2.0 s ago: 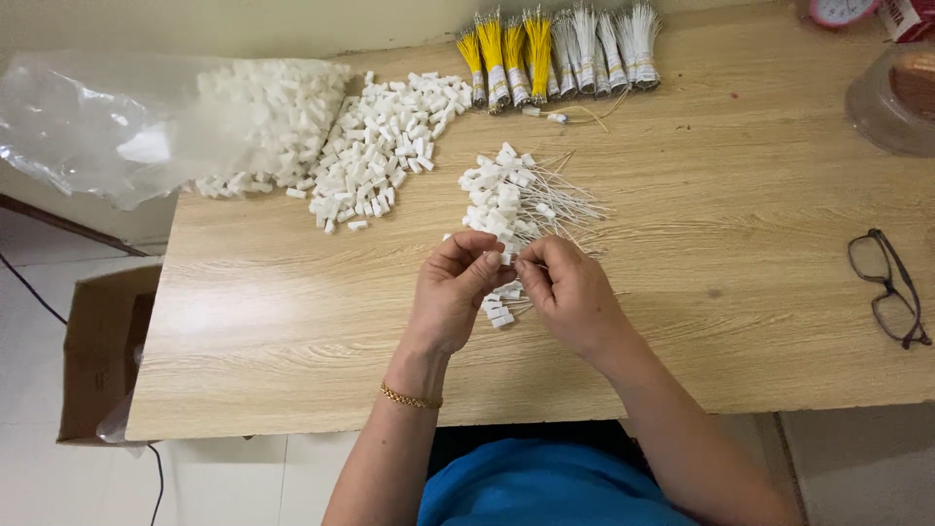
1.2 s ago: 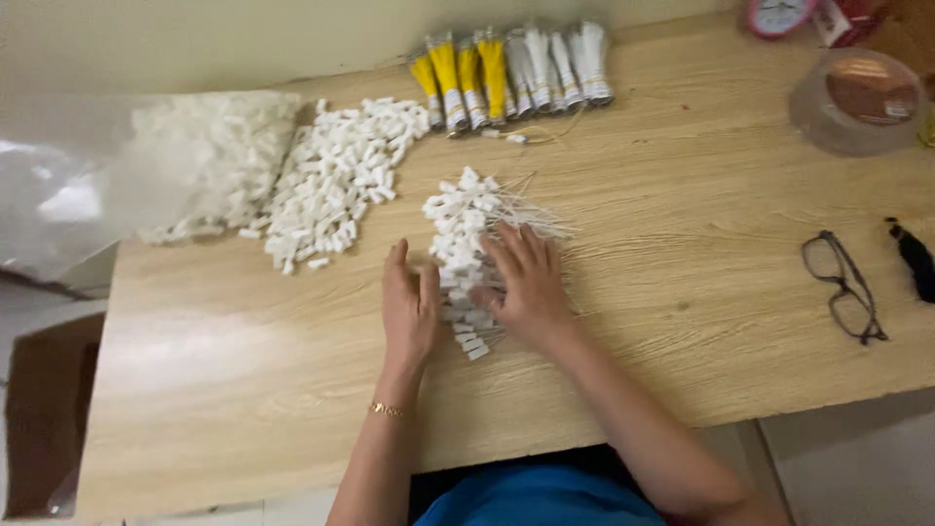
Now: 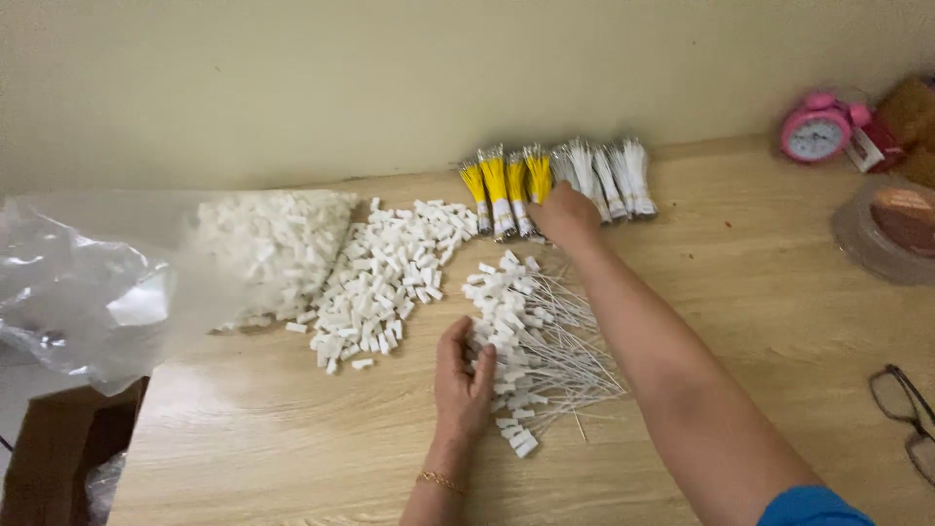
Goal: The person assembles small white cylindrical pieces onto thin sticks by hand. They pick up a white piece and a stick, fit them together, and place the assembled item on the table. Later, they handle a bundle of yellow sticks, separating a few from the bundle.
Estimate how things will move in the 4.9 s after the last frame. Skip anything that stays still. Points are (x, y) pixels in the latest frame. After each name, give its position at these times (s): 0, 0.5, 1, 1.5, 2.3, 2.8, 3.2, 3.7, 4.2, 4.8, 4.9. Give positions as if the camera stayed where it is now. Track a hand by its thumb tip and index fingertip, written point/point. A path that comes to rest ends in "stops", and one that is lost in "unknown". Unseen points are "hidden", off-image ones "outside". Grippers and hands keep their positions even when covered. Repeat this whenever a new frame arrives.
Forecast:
large bundle of yellow wires: (541, 184) (554, 202) outside outside outside outside outside outside outside outside outside
left hand: (487, 350)/(467, 322) (464, 347)/(439, 322) (571, 479)/(576, 445) outside/(580, 465) (564, 484)/(568, 449) (558, 481)/(546, 437) (546, 467)/(552, 434) (542, 469)/(536, 432) (546, 484)/(547, 441) outside/(585, 482) outside/(597, 514)
right hand: (525, 204)/(554, 202) (563, 223)/(559, 208) (605, 449)/(616, 396) (589, 470)/(597, 468) (609, 447)/(612, 451) (587, 430)/(578, 423) (568, 457)/(563, 451) (600, 519)/outside (566, 474)/(563, 458) (613, 410)/(612, 405) (601, 411)/(598, 408)

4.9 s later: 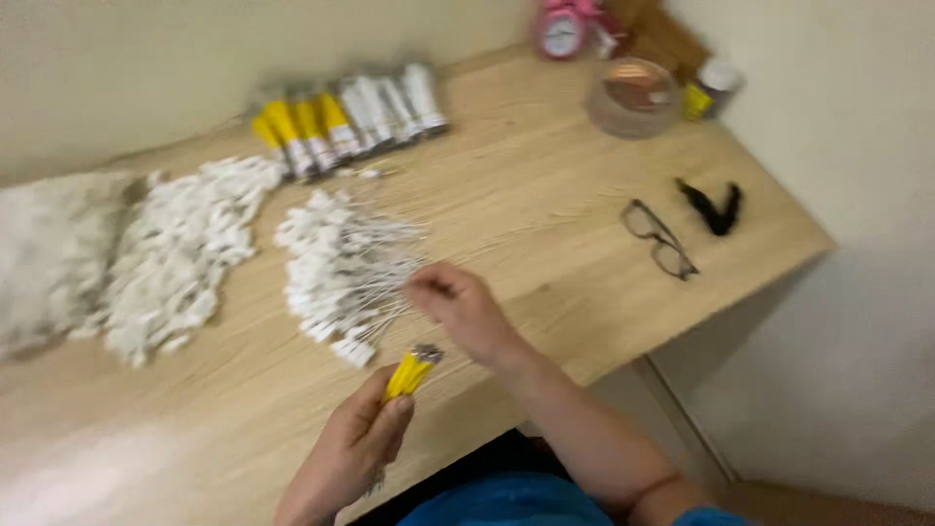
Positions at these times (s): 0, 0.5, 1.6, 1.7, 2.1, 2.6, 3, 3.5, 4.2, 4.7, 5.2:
large bundle of yellow wires: (394, 402) (407, 379) (463, 337) (497, 266) (552, 220) (543, 213) (543, 217) (558, 220) (545, 230) stops
small bunch of yellow wires: hidden hidden hidden hidden hidden hidden (548, 193) (570, 174) (548, 225) (422, 332) (426, 362)
left hand: (408, 399)/(426, 378) (416, 375)/(426, 377) (425, 408)/(388, 323) (395, 380)/(344, 320) (378, 386)/(355, 347) (382, 378)/(361, 338) (480, 340)/(478, 302) (567, 277)/(556, 221) (499, 241)/(476, 206) (383, 343)/(384, 339) (393, 387)/(395, 380)
right hand: (406, 292)/(406, 291) (456, 226)/(454, 229) (481, 340)/(478, 343) (507, 278)/(510, 283) (555, 228)/(569, 217) (528, 221)/(535, 205) (551, 195)/(558, 193) (570, 177)/(565, 178) (542, 225)/(536, 239) (400, 339)/(413, 353) (403, 382)/(415, 381)

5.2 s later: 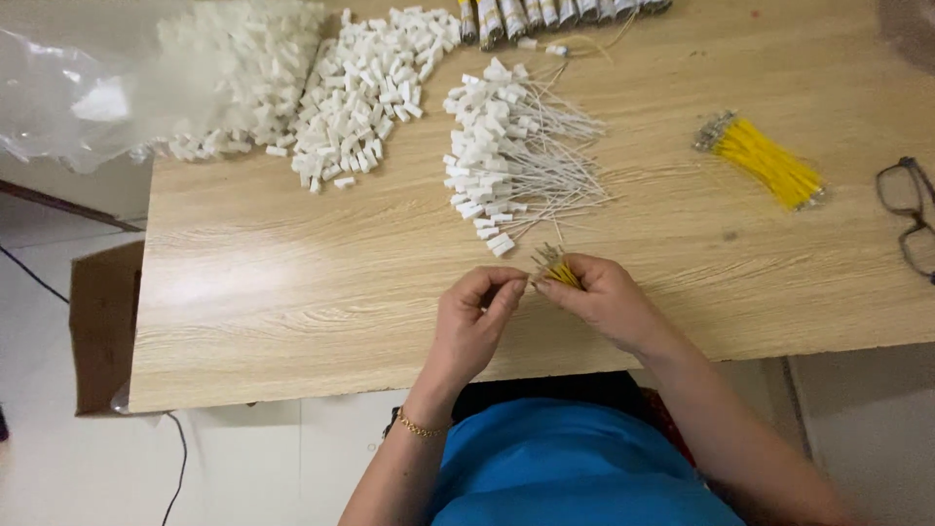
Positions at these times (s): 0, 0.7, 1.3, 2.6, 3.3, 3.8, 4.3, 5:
small bunch of yellow wires: (562, 272) (617, 233) (597, 229) (570, 241) (565, 260) (564, 261) (539, 244) (575, 199)
white connector with wire: hidden hidden hidden (512, 242) (494, 256) (500, 269) (495, 258) (475, 266)
left hand: (520, 284)/(523, 278) (491, 194)/(477, 161) (466, 184)/(468, 157) (516, 244)/(519, 238) (494, 254)/(493, 244) (480, 244)/(503, 235) (483, 238)/(495, 237) (471, 252)/(476, 252)
right hand: (533, 283)/(545, 286) (585, 226)/(592, 239) (576, 225)/(565, 227) (536, 240)/(549, 259) (531, 263)/(539, 273) (540, 276)/(558, 279) (526, 255)/(535, 263) (552, 202)/(548, 222)

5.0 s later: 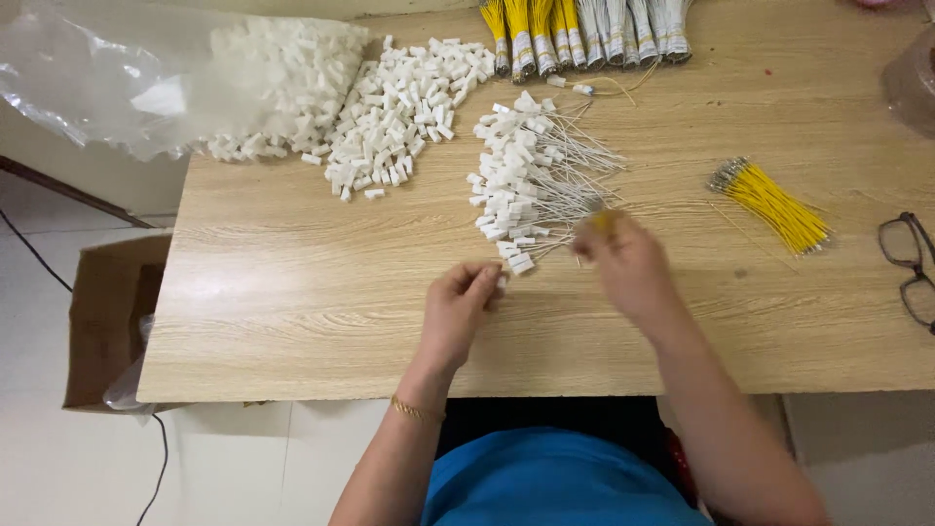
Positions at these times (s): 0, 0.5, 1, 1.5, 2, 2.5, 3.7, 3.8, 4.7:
small bunch of yellow wires: (603, 225) (649, 219) (628, 223) (620, 222) (575, 254) (574, 255) (551, 260) (560, 251) (634, 211)
white connector with wire: (500, 282) (501, 312) stops
white connector with wire: hidden hidden hidden (472, 107) (514, 245) (529, 255) (525, 265) (524, 268) (511, 280)
left hand: (495, 269)/(499, 271) (491, 230)/(489, 228) (499, 154)/(497, 135) (468, 115)/(473, 103) (494, 232)/(515, 235) (515, 235)/(525, 241) (510, 251)/(516, 261) (517, 257)/(518, 261) (500, 193)/(498, 173)
right hand: (582, 227)/(576, 246) (629, 214)/(629, 231) (608, 221)/(610, 234) (596, 221)/(601, 236) (552, 258)/(561, 250) (556, 263)/(560, 255) (541, 274)/(545, 265) (557, 252)/(549, 257) (620, 214)/(609, 222)

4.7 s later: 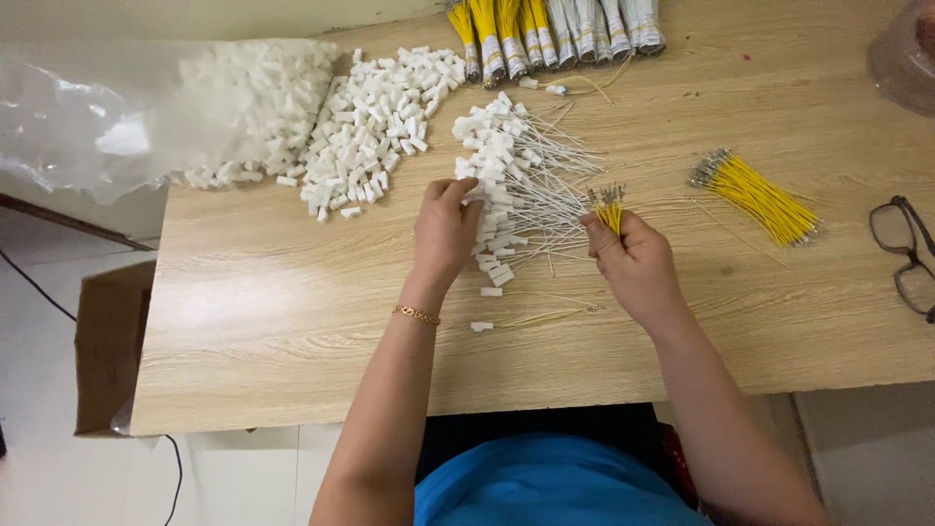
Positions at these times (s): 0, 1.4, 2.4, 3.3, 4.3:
small bunch of yellow wires: (609, 218) (552, 270) (545, 276) (539, 265) (588, 226)
white connector with wire: hidden (491, 275) (500, 279) (503, 280) (512, 316)
left hand: (479, 203)/(476, 183) (498, 272)/(493, 249) (498, 275)/(499, 255) (496, 292)/(497, 275) (449, 200)/(454, 189)
right hand: (595, 222)/(586, 230) (529, 275)/(539, 275) (527, 284)/(526, 278) (531, 284)/(530, 283) (573, 231)/(574, 237)

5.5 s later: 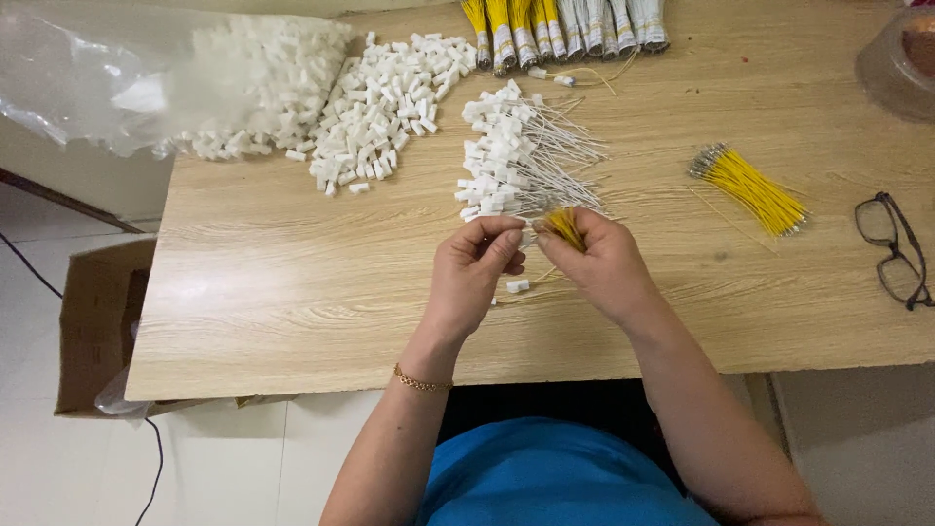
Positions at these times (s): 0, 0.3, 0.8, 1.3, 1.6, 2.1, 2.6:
small bunch of yellow wires: (564, 228) (565, 231) (570, 235) (559, 240) (556, 241) (551, 244) (539, 254)
white connector with wire: (523, 234) (524, 240) (514, 234) (523, 241) (521, 243) (523, 247) (518, 262)
left hand: (516, 233)/(520, 224) (521, 239)/(524, 230) (502, 236)/(506, 223) (515, 244)/(516, 231) (513, 245)/(514, 233) (518, 247)/(518, 237) (515, 264)/(515, 254)
right hand: (539, 235)/(547, 238) (533, 242)/(537, 236) (544, 238)/(555, 235) (534, 246)/(541, 246) (544, 249)/(544, 248) (545, 254)/(544, 248) (535, 265)/(540, 264)

